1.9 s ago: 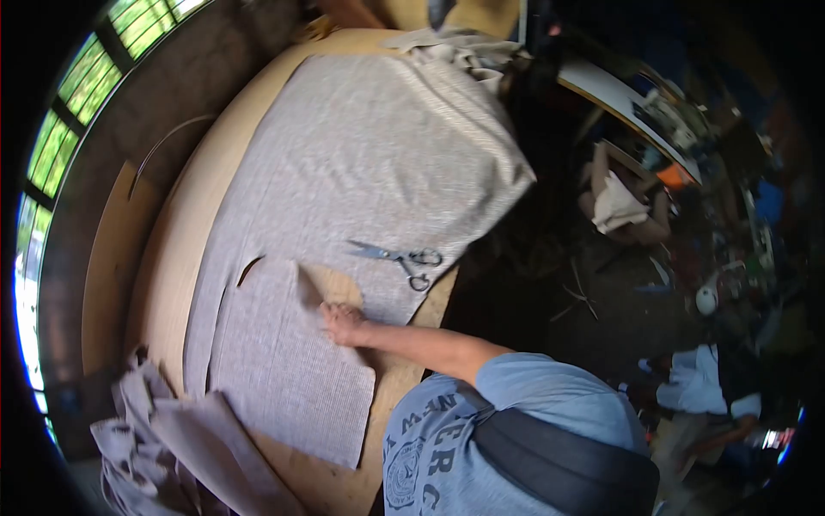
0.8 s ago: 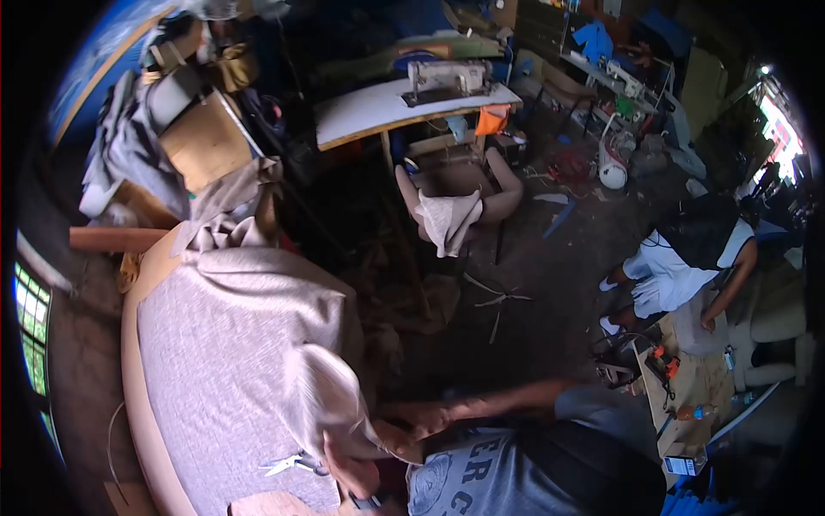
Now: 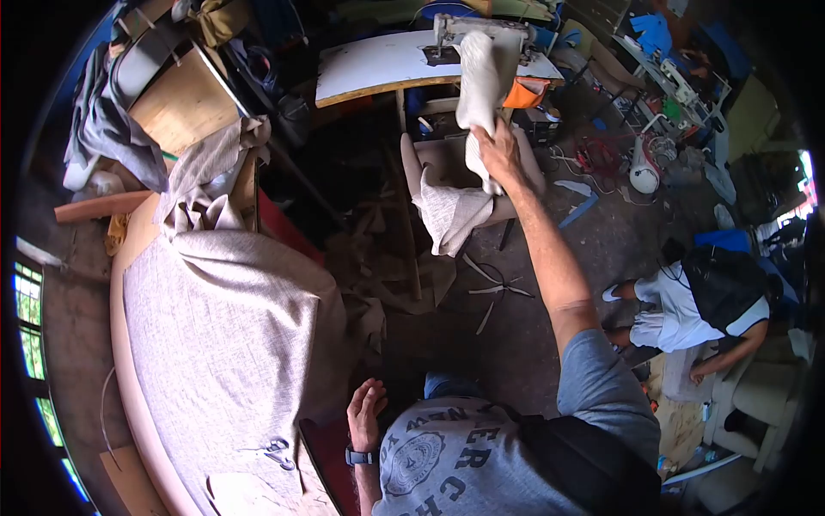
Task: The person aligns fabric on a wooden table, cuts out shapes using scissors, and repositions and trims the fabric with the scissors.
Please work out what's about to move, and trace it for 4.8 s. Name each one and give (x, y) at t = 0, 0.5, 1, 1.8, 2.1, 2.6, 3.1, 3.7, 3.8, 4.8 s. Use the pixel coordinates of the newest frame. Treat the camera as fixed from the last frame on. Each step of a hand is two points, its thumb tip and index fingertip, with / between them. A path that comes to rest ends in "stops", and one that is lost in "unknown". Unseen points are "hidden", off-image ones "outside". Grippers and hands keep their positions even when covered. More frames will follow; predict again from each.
large grey fabric sheet: (226, 355) (226, 355) (226, 355) (210, 359) (201, 368) (244, 431) (233, 441) (232, 455) (223, 454) (207, 466)
metal scissors: (271, 450) (271, 450) (264, 453) (349, 416) (390, 413) (364, 415) (263, 321) (257, 303) (246, 303) (159, 366)
cut grey fabric panel: (483, 93) (439, 223) stops
left hand: (371, 390)/(373, 379) (347, 442)/(347, 434) outside (229, 439)/(218, 438) (178, 473)/(174, 467) outside outside (314, 498)/(322, 498) outside outside
right hand: (475, 128)/(486, 125) (428, 290)/(432, 284) (270, 471)/(256, 457) (330, 426)/(335, 429) (371, 415)/(377, 418) (346, 420)/(349, 423) (262, 340)/(252, 320) (251, 318)/(258, 308) (239, 322)/(248, 313) (159, 376)/(162, 362)

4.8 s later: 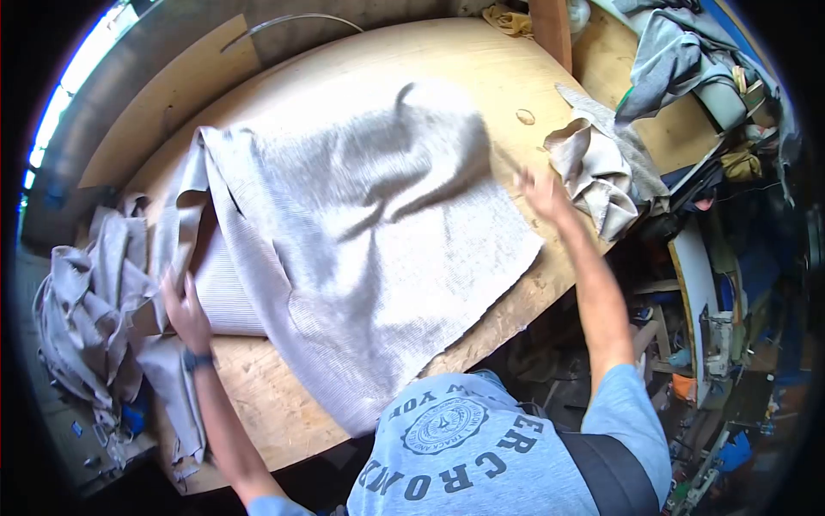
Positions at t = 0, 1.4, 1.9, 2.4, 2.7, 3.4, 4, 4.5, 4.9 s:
large grey fabric sheet: (361, 239) (392, 285) (310, 229) (292, 233) (319, 278) (307, 112) (341, 210) (355, 208) (363, 225)
metal scissors: (520, 172) (569, 228) stops
left hand: (187, 279)/(172, 266) (203, 460)/(195, 455) (199, 353)/(190, 361) (244, 307)/(240, 305) (363, 300)/(368, 291) (125, 298)/(124, 299) (321, 418)/(304, 431) (325, 492)/(323, 494) (322, 485)/(307, 484)
right hand: (516, 178)/(526, 179) (573, 282)/(566, 273) (487, 144)/(488, 139) (376, 167)/(370, 163) (411, 291)/(402, 288) (503, 39)/(503, 34) (525, 219)/(526, 214) (531, 223)/(531, 226) (541, 249)/(546, 254)

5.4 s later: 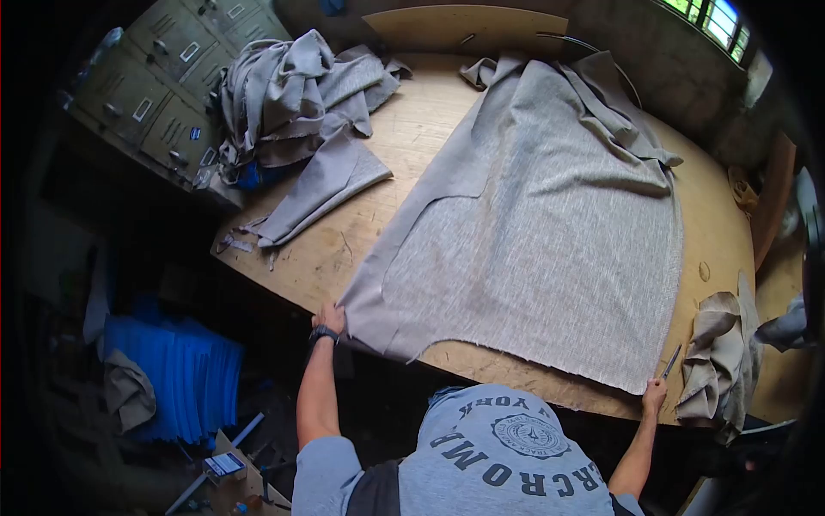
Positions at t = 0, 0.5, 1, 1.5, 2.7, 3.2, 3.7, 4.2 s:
large grey fabric sheet: (541, 232) (526, 232) (542, 238) (580, 254) (594, 183) stops
grey fabric template panel: (322, 187) (322, 187) (331, 176) (434, 179) (540, 289) (542, 290) (564, 297) (546, 337)
left hand: (342, 309)/(334, 307) (320, 264)/(315, 260) (318, 188)/(314, 188) (414, 119)/(422, 118) (477, 306)/(466, 303) (499, 333)/(496, 347) (573, 329)/(580, 317) (567, 398)/(567, 385)
right hand: (649, 380)/(648, 383) (645, 398)/(649, 399) (611, 426)/(614, 427) (638, 398)/(641, 399) (584, 377)/(584, 364) (583, 399)/(583, 398) (624, 351)/(648, 303) (663, 362)/(672, 349)

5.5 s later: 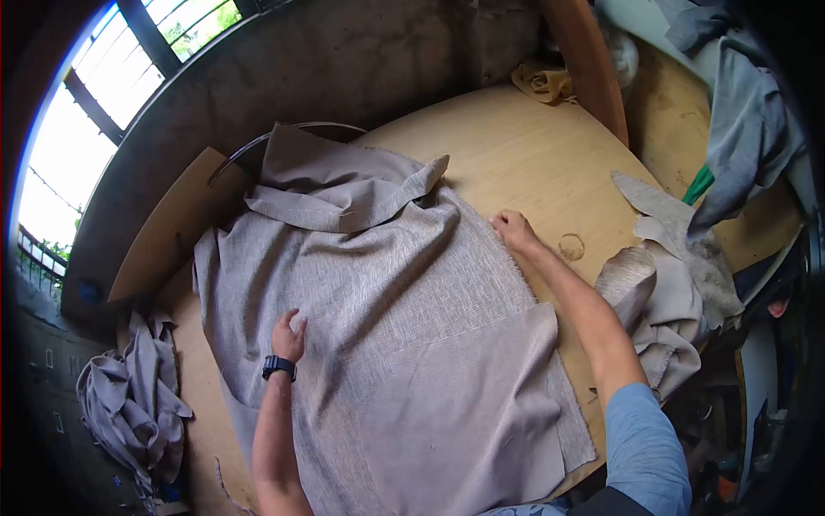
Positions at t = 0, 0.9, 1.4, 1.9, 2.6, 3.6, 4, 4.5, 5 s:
large grey fabric sheet: (361, 277) (373, 279) (334, 387) (343, 415) (383, 428) stops
grey fabric template panel: (464, 413) (464, 413) (464, 413) (464, 413) (474, 455) (443, 365) (461, 385) (468, 396) (467, 402)
left hand: (306, 320)/(298, 312) (293, 373)/(282, 359) outside outside outside/(343, 514) (355, 450)/(341, 443) (376, 477)/(365, 473) (382, 486)/(372, 483) (384, 488)/(374, 486)
right hand: (490, 221)/(494, 226) (537, 271)/(537, 269) (570, 420)/(575, 416) (573, 472)/(581, 463) (618, 465)/(609, 454) (563, 414)/(565, 415) (574, 432)/(581, 432) (583, 443)/(592, 442) (584, 448)/(593, 446)

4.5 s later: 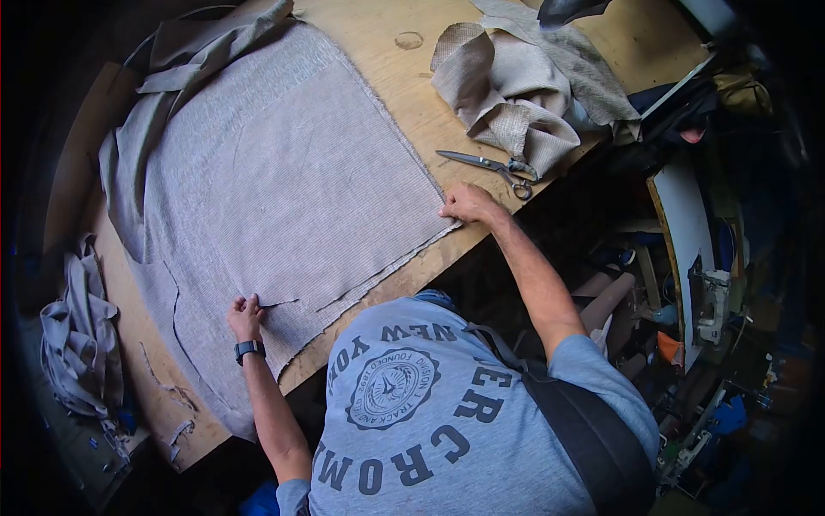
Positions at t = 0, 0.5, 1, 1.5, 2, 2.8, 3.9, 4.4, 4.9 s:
right hand: (443, 213)/(456, 214) (446, 218)/(458, 219) (450, 221)/(457, 220) (443, 220)/(453, 219) (374, 119)/(384, 120) (367, 102)/(375, 104) (398, 147)/(405, 145) stops

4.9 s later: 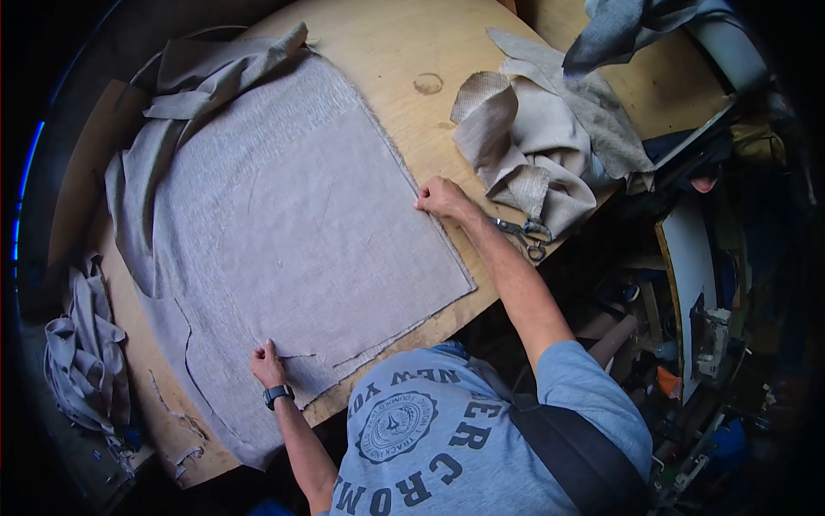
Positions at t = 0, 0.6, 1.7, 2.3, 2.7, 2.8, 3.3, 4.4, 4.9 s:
metal scissors: (522, 232) (522, 232) (522, 232) (522, 232) (522, 232) (522, 232) (522, 232) (512, 229) (504, 228)
right hand: (417, 206)/(425, 204) (416, 206)/(424, 204) (398, 250)/(402, 245) (403, 242)/(409, 238) (397, 248)/(402, 243) (388, 256)/(390, 248) (318, 199)/(319, 167) (529, 261)/(526, 243) (529, 255)/(525, 237)

